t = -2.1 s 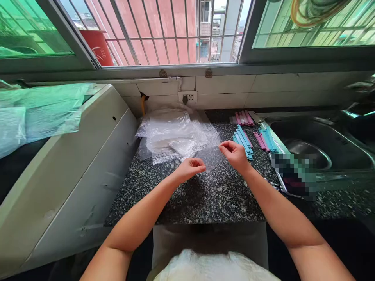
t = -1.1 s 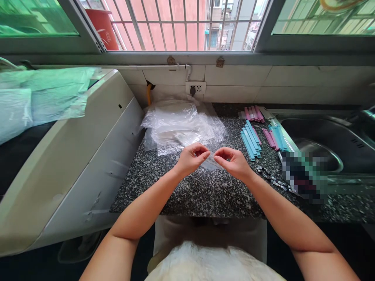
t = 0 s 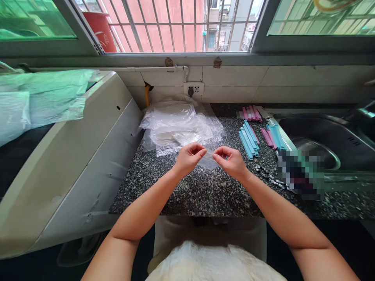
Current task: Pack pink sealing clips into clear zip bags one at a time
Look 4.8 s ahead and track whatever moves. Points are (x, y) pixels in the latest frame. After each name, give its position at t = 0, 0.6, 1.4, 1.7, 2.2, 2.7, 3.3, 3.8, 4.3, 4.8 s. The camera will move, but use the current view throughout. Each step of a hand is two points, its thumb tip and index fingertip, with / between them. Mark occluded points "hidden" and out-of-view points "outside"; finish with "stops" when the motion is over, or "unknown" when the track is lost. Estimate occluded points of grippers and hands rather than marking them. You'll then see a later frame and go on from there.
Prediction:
small clear zip bag: (208, 160) (206, 157) (205, 154) (204, 154) (205, 155) (210, 160) (213, 158) (219, 155) (219, 155) (213, 157)
left hand: (208, 151)/(205, 153) (205, 147)/(201, 150) (201, 143)/(197, 147) (201, 143)/(197, 146) (202, 145)/(198, 148) (208, 151)/(205, 154) (211, 155)/(209, 157) (212, 160)/(208, 166) (212, 161)/(208, 167) (210, 153)/(208, 155)
right hand: (213, 155)/(214, 158) (215, 153)/(216, 156) (217, 152)/(217, 155) (217, 152)/(217, 156) (217, 152)/(218, 156) (215, 154)/(216, 157) (219, 151)/(219, 155) (227, 143)/(228, 146) (228, 143)/(229, 146) (217, 151)/(218, 155)

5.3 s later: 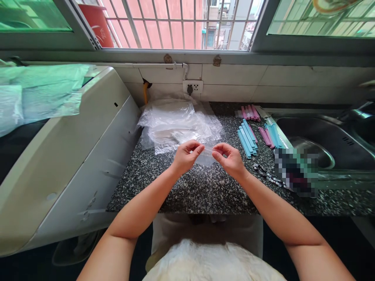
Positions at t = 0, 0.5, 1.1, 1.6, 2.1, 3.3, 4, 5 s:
small clear zip bag: (206, 156) (199, 152) (197, 153) (197, 153) (201, 158) (207, 156) (203, 153) (202, 153)
left hand: (205, 146)/(203, 152) (192, 136)/(191, 140) (191, 136)/(190, 140) (191, 135)/(190, 140) (201, 142)/(198, 148) (205, 148)/(201, 152) (202, 144)/(200, 148) (200, 143)/(198, 148)
right hand: (211, 153)/(213, 153) (204, 161)/(205, 164) (203, 164)/(206, 170) (204, 164)/(205, 168) (209, 155)/(210, 156) (228, 135)/(227, 139) (251, 129)/(254, 135) (255, 125)/(255, 128)

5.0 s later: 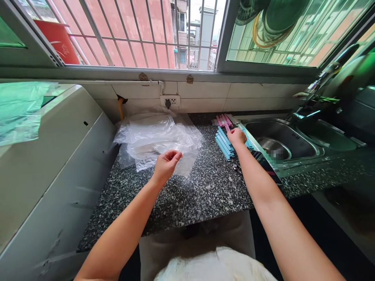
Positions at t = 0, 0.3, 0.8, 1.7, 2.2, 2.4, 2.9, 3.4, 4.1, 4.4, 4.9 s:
pink sealing clip: (228, 130) (215, 127) (194, 151) (193, 156) (188, 156) (187, 156) (188, 156) (188, 158) (190, 161) stops
right hand: (229, 131)/(229, 133) (216, 131)/(217, 133) (198, 154)/(200, 156) (199, 159)/(197, 158) (200, 159)/(191, 156) (200, 159)/(191, 156) (200, 159)/(189, 157) (196, 163)/(189, 157) (192, 164)/(194, 158) (195, 162)/(194, 160) (194, 164)/(194, 163)

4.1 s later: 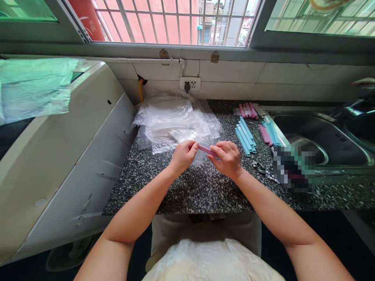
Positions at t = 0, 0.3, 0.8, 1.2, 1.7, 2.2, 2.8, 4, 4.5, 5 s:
small clear zip bag: (200, 156) (201, 157) (202, 159) (202, 157) (203, 156) (203, 157) (204, 159) (201, 154) (196, 151) (190, 147)
pink sealing clip: (206, 151) (207, 150) (208, 152) (207, 152) (208, 152) (208, 153) (209, 152) (211, 151) (214, 148) (215, 143)
left hand: (199, 144)/(199, 151) (199, 140)/(198, 151) (203, 141)/(199, 152) (202, 140)/(200, 152) (201, 141)/(200, 151) (203, 140)/(200, 150) (202, 141)/(199, 150) (199, 137)/(196, 148) (192, 133)/(191, 142) (184, 128)/(184, 138)
right hand: (208, 154)/(210, 148) (211, 153)/(211, 150) (210, 155)/(211, 154) (211, 156)/(211, 154) (211, 156)/(211, 155) (211, 156)/(210, 155) (213, 156)/(211, 155) (216, 155)/(217, 152) (222, 151)/(223, 148) (227, 146)/(227, 144)

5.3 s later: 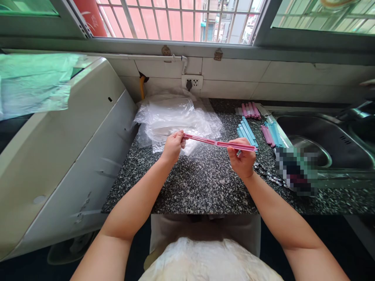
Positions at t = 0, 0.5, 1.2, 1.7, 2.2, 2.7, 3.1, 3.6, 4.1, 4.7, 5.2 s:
small clear zip bag: (190, 147) (191, 147) (193, 149) (194, 149) (197, 147) (198, 148) (204, 148) stops
pink sealing clip: (217, 144) (217, 144) (219, 148) (218, 149) (219, 147) (221, 146) (228, 141) (220, 146) (219, 148) stops
left hand: (184, 127)/(185, 137) (185, 128)/(186, 138) (189, 130)/(189, 141) (190, 130)/(187, 142) (199, 141)/(195, 139) (197, 142)/(197, 141) (200, 146)/(202, 146) (201, 144)/(202, 144) (201, 140)/(198, 144) (201, 142)/(197, 143) (200, 141)/(195, 142)
right hand: (229, 147)/(228, 144) (220, 149)/(222, 145) (217, 150)/(218, 149) (217, 151)/(219, 150) (218, 150)/(219, 149) (220, 149)/(222, 148) (226, 145)/(228, 144) (220, 149)/(222, 148) (218, 150)/(219, 150) (216, 151)/(217, 151) (216, 151)/(216, 150)

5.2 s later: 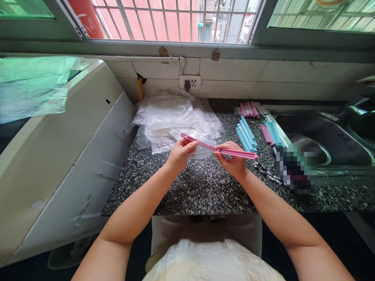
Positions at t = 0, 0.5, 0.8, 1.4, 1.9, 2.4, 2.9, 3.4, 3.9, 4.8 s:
pink sealing clip: (217, 150) (216, 147) (217, 146) (217, 146) (215, 146) (207, 145) stops
left hand: (199, 142)/(194, 143) (198, 140)/(193, 141) (198, 141)/(193, 142) (199, 142)/(195, 142) (199, 142)/(196, 142) (200, 143)/(197, 143) (202, 143)/(199, 145) (204, 146)/(199, 146) (205, 147)/(200, 149) (205, 147)/(202, 148)

